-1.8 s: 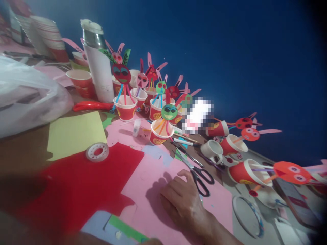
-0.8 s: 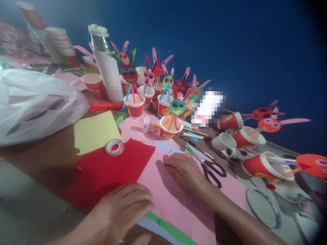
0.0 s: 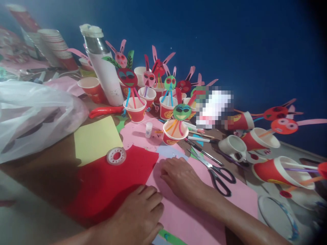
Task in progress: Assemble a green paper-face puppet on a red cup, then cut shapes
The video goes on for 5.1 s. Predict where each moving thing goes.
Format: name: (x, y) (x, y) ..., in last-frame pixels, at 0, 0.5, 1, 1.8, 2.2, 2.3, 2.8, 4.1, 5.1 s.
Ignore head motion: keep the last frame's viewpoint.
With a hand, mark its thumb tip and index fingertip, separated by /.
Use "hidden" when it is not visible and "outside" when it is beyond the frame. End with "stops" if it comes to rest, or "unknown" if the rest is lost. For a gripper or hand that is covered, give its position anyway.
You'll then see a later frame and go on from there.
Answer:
left hand: (164, 223)/(163, 211) (160, 215)/(164, 210) (167, 209)/(168, 184) (162, 191)/(171, 184) (168, 173)/(169, 176) (168, 172)/(168, 177) (167, 173)/(165, 181) (167, 175)/(168, 179) (177, 177)/(171, 175)
right hand: (166, 171)/(166, 175) (169, 184)/(166, 185) (187, 183)/(183, 177) (184, 189)/(181, 188) (184, 181)/(178, 181) (182, 179)/(178, 181) (179, 180)/(179, 185) (183, 188)/(176, 189) (186, 175)/(183, 173)

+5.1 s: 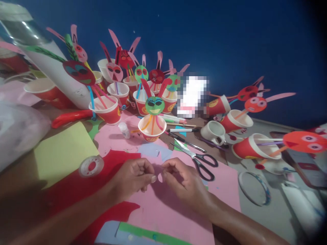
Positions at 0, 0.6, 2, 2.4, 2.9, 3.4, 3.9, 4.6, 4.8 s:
green paper cutout: (179, 145) (179, 145) (180, 145) (181, 150) (150, 188) (154, 188) (157, 193) (151, 192) (150, 189)
small pink paper circle: (158, 177) (155, 172) hidden (151, 174) (146, 171) (153, 184) (154, 186) hidden hidden
left hand: (157, 178)/(151, 177) (156, 171)/(154, 176) (156, 180)/(153, 181) (151, 171)/(147, 174) (146, 173)/(142, 175) (154, 184)/(149, 188) (156, 187)/(151, 191) (151, 186)/(153, 192) (148, 183)/(154, 187)
right hand: (166, 174)/(162, 172) (163, 171)/(160, 169) (188, 150)/(187, 152) (184, 156)/(187, 162) (166, 187)/(163, 190) (164, 196)/(161, 199) (158, 184)/(160, 189) (159, 184)/(159, 188) (158, 184)/(157, 186)

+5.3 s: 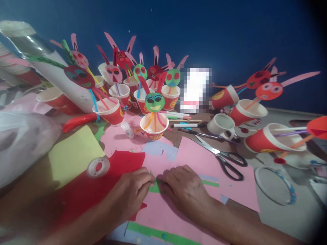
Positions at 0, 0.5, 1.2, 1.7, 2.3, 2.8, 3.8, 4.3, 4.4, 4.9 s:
left hand: (150, 182)/(154, 190) (154, 184)/(153, 194) (150, 197)/(157, 190) (141, 194)/(153, 192) (150, 197)/(158, 189) (149, 194)/(156, 190) (148, 194)/(154, 191) (156, 202)/(159, 197) (157, 201)/(163, 190) (140, 194)/(148, 186)
right hand: (165, 181)/(163, 185) (165, 182)/(167, 188) (166, 183)/(167, 187) (167, 182)/(166, 186) (180, 166)/(175, 168) (190, 154)/(186, 157) (168, 195)/(166, 194) (170, 194)/(166, 191) (171, 191)/(168, 189) (171, 188)/(167, 189)

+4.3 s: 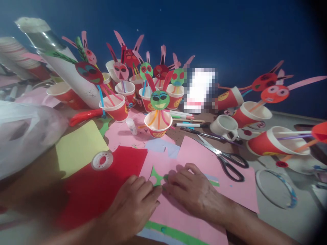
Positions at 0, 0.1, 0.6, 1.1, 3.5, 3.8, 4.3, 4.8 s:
black pen: (202, 134) (202, 134) (202, 134) (202, 134) (202, 134) (196, 129) (189, 134) (177, 144)
left hand: (156, 196)/(160, 191) (157, 195)/(164, 185) (142, 187)/(150, 180) (149, 186)/(154, 186) (144, 174)/(151, 177) (156, 174)/(164, 176) (153, 167)/(157, 170) (149, 170)/(152, 156)
right hand: (171, 189)/(167, 187) (172, 186)/(169, 184) (172, 184)/(167, 184) (170, 183)/(167, 181) (208, 161)/(198, 157) (202, 130)/(199, 131) (196, 138)/(191, 134) (186, 147)/(181, 144)

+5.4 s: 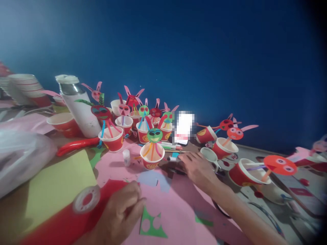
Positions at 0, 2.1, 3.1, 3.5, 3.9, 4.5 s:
green paper cutout: (152, 225) (148, 232) (149, 227) stops
white marker: (175, 159) outside outside outside outside (178, 241)
right hand: (181, 163)/(178, 162) outside outside outside outside (171, 242)/(164, 227)

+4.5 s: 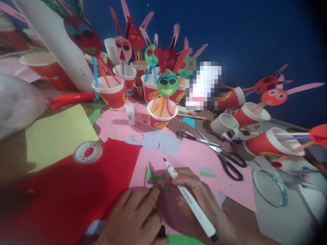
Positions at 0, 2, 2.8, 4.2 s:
white marker: (190, 199) (216, 217) (178, 185) (195, 159)
large pink paper sheet: (170, 192) (170, 192) (170, 192) (177, 195)
left hand: (169, 233)/(158, 213) (163, 226)/(158, 207) (103, 244)/(122, 229) (119, 214)/(128, 201)
right hand: (179, 197)/(173, 184) (203, 212)/(175, 196) (169, 188)/(161, 187) (187, 167)/(183, 160)

